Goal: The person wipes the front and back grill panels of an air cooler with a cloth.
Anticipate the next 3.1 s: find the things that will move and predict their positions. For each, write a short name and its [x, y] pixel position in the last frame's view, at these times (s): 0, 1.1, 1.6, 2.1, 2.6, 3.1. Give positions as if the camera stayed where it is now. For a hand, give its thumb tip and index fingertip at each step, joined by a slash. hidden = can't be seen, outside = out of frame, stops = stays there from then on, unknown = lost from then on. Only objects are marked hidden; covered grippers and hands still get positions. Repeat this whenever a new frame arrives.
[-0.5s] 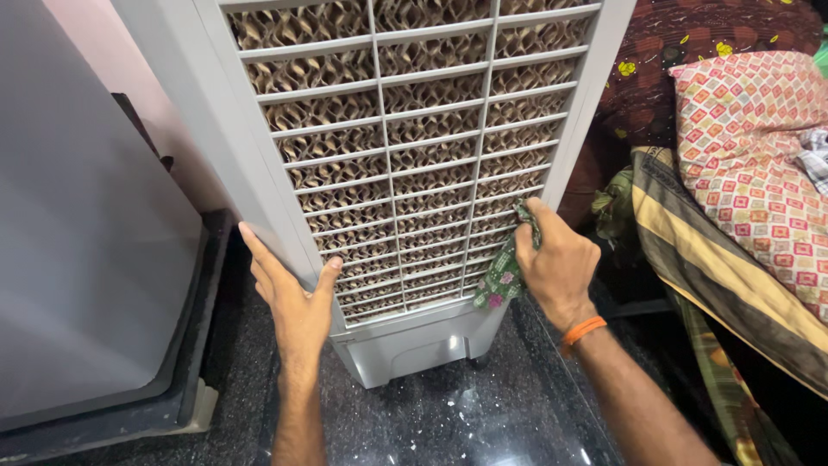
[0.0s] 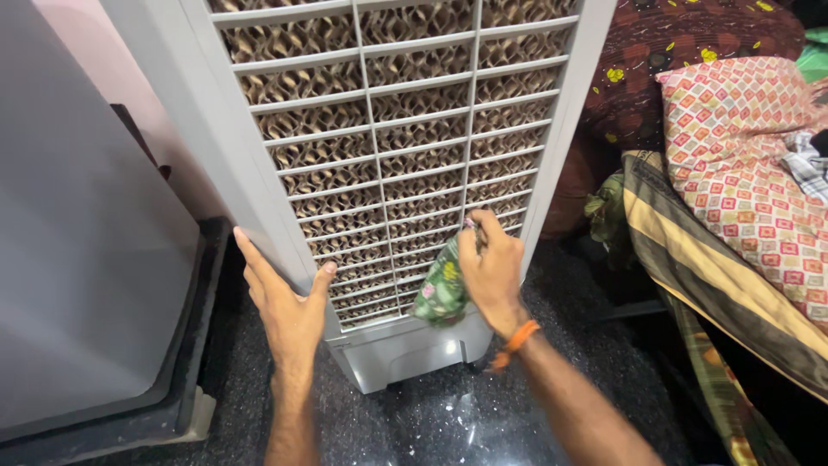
green floral cloth: [444, 285] [402, 314] [367, 290] [353, 297] [376, 289] [372, 302]
left hand: [333, 269]/[232, 233] [338, 267]/[234, 226] [340, 280]/[235, 222] [339, 284]/[239, 218] [335, 286]/[245, 220] [333, 287]/[250, 217]
right hand: [475, 227]/[469, 223] [435, 258]/[428, 243] [374, 256]/[379, 233] [360, 260]/[357, 244] [386, 266]/[385, 245] [388, 271]/[387, 242]

